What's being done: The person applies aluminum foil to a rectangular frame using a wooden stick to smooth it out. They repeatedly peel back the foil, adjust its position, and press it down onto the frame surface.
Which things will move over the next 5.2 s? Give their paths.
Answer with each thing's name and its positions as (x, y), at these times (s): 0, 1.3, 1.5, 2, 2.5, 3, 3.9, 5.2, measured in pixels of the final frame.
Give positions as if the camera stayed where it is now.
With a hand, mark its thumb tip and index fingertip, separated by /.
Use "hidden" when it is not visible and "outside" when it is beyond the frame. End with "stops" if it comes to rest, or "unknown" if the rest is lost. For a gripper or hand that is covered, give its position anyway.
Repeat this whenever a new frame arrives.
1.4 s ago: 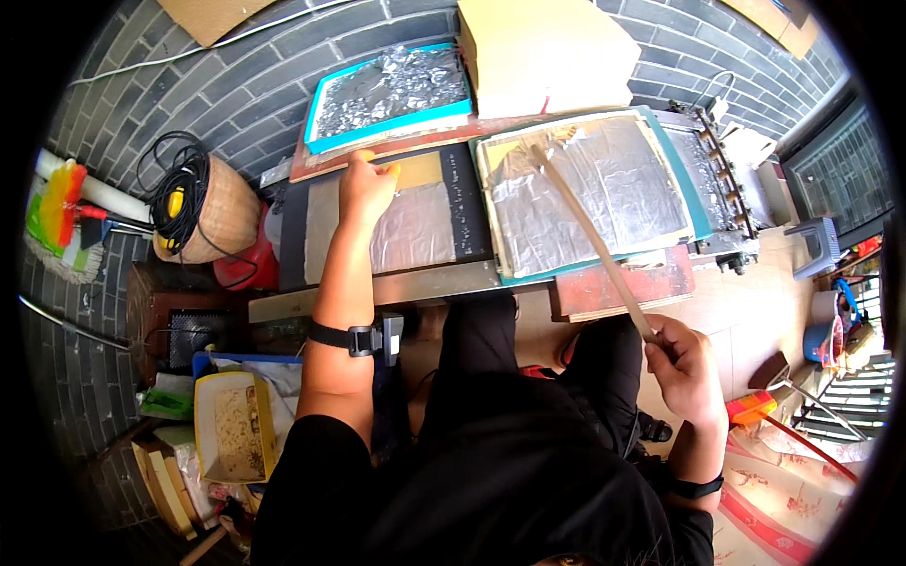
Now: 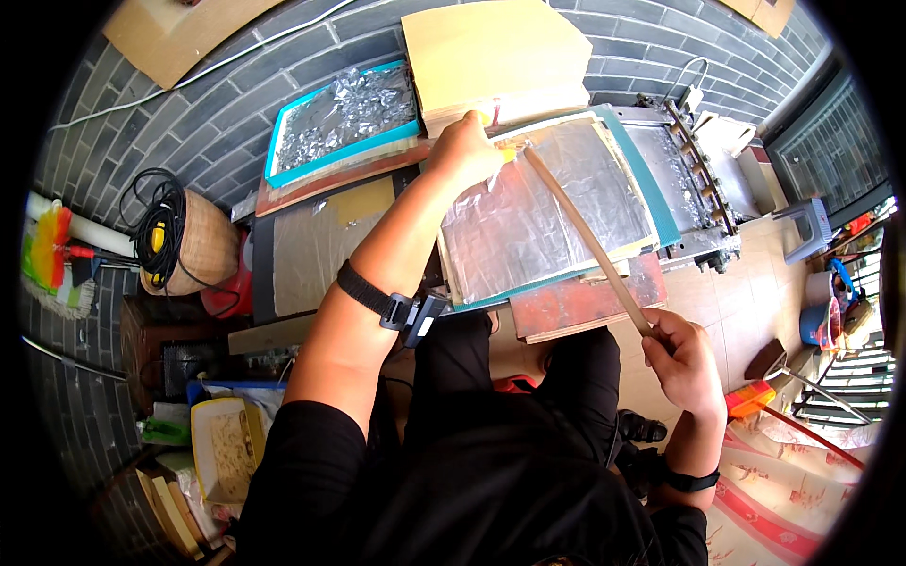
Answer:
flat wooden stick: (592, 246) (575, 265) (565, 266) (553, 264) (533, 267) (536, 268) (565, 243) (603, 305)
small foil scrap: (498, 164) (468, 171) (463, 170) (457, 184) (442, 182) (356, 195) (332, 137) hidden
left hand: (507, 153)/(479, 123) (454, 160)/(432, 138) (447, 160)/(429, 140) (455, 156)/(437, 138) (416, 159)/(398, 143) (333, 179)/(318, 164) (310, 120)/(296, 111) (342, 93)/(328, 82)
right hand: (647, 342)/(643, 320) (643, 364)/(639, 340) (637, 360)/(631, 337) (633, 354)/(626, 333) (620, 353)/(612, 330) (623, 347)/(612, 323) (648, 341)/(638, 316) (661, 287)/(662, 258)

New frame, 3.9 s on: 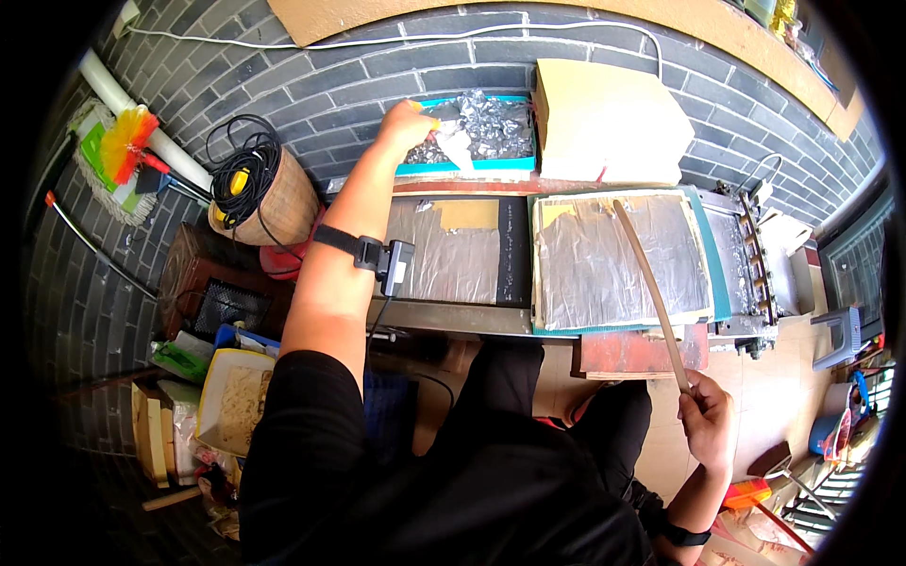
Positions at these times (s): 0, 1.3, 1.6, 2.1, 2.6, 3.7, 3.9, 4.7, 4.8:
flat wooden stick: (654, 294) (671, 350) stops
crumpled foil piece: (481, 110) (476, 105) (460, 94) (500, 68) (622, 229) (621, 273) (617, 307) (586, 274) (586, 275)
left hand: (437, 125)/(423, 112) (465, 110)/(453, 95) (448, 76)/(442, 74) (480, 48)/(481, 35) (587, 226)/(591, 138) (593, 312)/(590, 224) (595, 316)/(587, 224) (534, 248)/(523, 191) (534, 248)/(524, 193)
right hand: (685, 400)/(682, 377) (706, 357)/(713, 331) (715, 356)/(718, 333) (729, 336)/(737, 298) (688, 189)/(614, 202) (632, 245)/(627, 239) (613, 310)/(612, 302) (587, 286)/(591, 287) (590, 290)/(593, 288)

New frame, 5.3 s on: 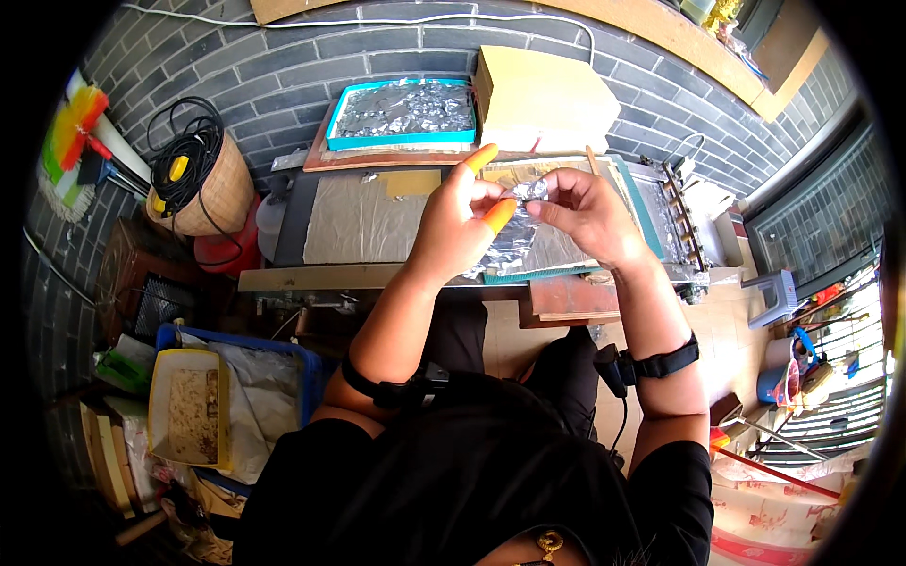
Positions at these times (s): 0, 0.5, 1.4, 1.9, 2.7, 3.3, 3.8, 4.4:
flat wooden stick: (595, 164) (595, 164) (595, 164) (595, 164) (611, 228) (595, 197) (495, 216) (511, 202)
crumpled foil piece: (512, 231) (527, 218) (451, 170) (415, 194) (393, 180) (414, 195) (407, 193) (418, 192)
left hand: (514, 206)/(490, 151) (501, 216)/(481, 160) (406, 141)/(396, 127) (381, 167)/(378, 161) (422, 195)/(430, 172) (376, 179)/(383, 167) (366, 192)/(365, 188) (387, 186)/(383, 165)
right hand: (531, 210)/(535, 206) (552, 184)/(552, 187) (591, 207)/(584, 196) (619, 230)/(616, 220) (629, 291)/(623, 291) (637, 291)/(630, 281) (561, 271)/(550, 262) (573, 268)/(565, 254)

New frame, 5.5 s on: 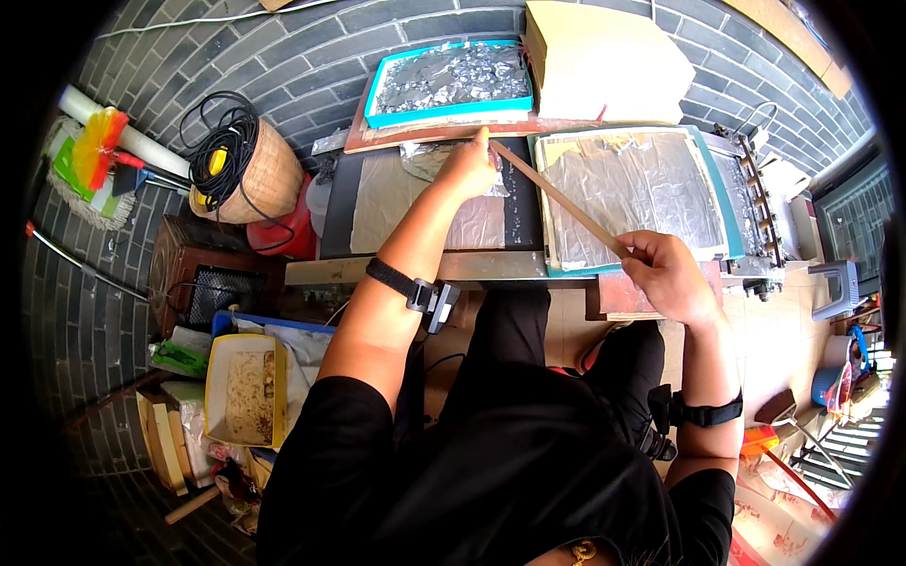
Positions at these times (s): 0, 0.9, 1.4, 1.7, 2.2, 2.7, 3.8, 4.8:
flat wooden stick: (563, 201) (568, 208) (574, 213) (601, 213) (623, 219) (654, 217) (766, 252) (713, 303)
crumpled foil piece: (442, 161) (459, 170) (463, 166) (472, 168) (443, 158) (485, 161) (507, 162) hidden
left hand: (487, 163)/(480, 129) (412, 173)/(411, 169) (412, 142)/(419, 133) (424, 135)/(434, 134) (500, 153)/(515, 166) (449, 133)/(463, 134) (420, 217)/(400, 201) (674, 249)/(681, 215)
right hand: (629, 262)/(620, 248) (644, 272)/(631, 255) (648, 274)/(635, 258) (673, 295)/(661, 273) (693, 313)/(685, 289) (708, 326)/(703, 302) (750, 358)/(749, 341) (720, 405)/(723, 387)

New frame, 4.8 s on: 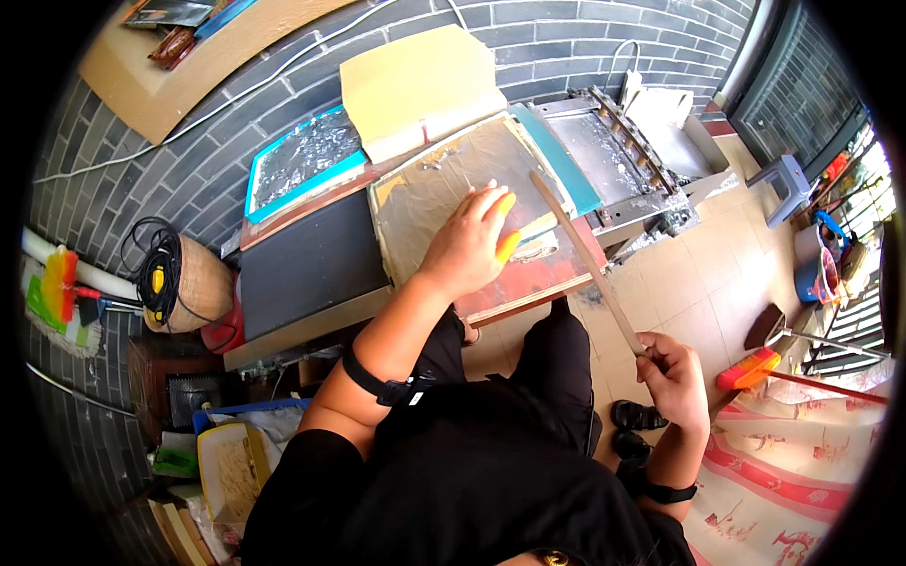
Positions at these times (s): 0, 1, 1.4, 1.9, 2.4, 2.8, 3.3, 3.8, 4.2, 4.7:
flat wooden stick: (589, 265) (603, 296) (615, 287) (601, 263) (565, 220) (592, 240) (590, 242) (581, 233) stops
silver foil sheet: (456, 195) (456, 195) (456, 195) (456, 195) (462, 206) (459, 203) (463, 200) (467, 203) (496, 204) (507, 233)
yellow paper sheet: hidden hidden hidden hidden (414, 79) (414, 79) (422, 73) (440, 70) (450, 125) (469, 189)
left hand: (516, 232)/(510, 196) (524, 238)/(509, 191) (517, 255)/(507, 212) (515, 258)/(502, 213) (439, 186)/(438, 159) (417, 123)/(415, 109) (404, 80)/(402, 61) (405, 83)/(413, 66) (437, 188)/(447, 160) (464, 244)/(470, 221)
right hand: (641, 363)/(637, 344) (668, 394)/(662, 376) (679, 386)/(672, 368) (658, 351)/(650, 333) (609, 282)/(595, 270) (662, 339)/(652, 322) (641, 336)/(634, 318) (621, 297)/(611, 285) (606, 285)/(591, 273) (608, 281)/(594, 268)

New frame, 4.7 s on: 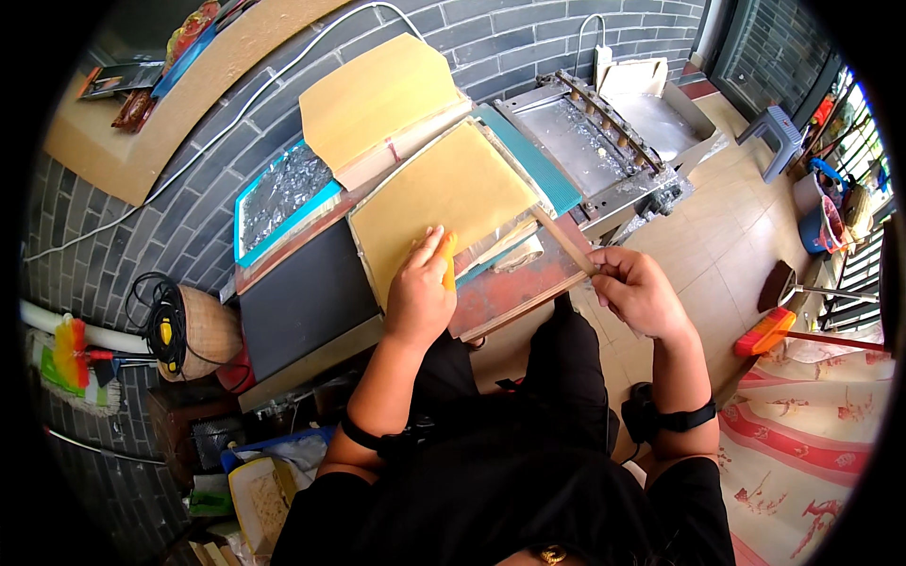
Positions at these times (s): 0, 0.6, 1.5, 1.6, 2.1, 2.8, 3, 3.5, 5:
flat wooden stick: (558, 235) (564, 232) (538, 250) (543, 246) (463, 244) (385, 316) (387, 303) (386, 303) (437, 289)
silver foil sheet: (488, 243) (496, 244) (381, 229) (357, 240) (331, 286) (330, 297) stops
yellow paper sheet: (442, 205) (445, 197) (415, 286) (403, 293) (330, 229) (332, 243) stops
left hand: (446, 262)/(448, 237) (464, 214)/(448, 179) (321, 197)/(330, 188) (285, 222)/(292, 205) (255, 293)/(258, 275) (270, 303)/(273, 294) (269, 302)/(271, 293) (267, 301)/(269, 293) (307, 268)/(312, 250)
right hand: (598, 279)/(582, 267) (600, 273)/(587, 255) (645, 354)/(632, 332) (639, 343)/(627, 322) (576, 311)/(557, 293) (475, 318)/(455, 314) (473, 302)/(456, 299) (472, 299)/(454, 295) (559, 320)/(549, 312)

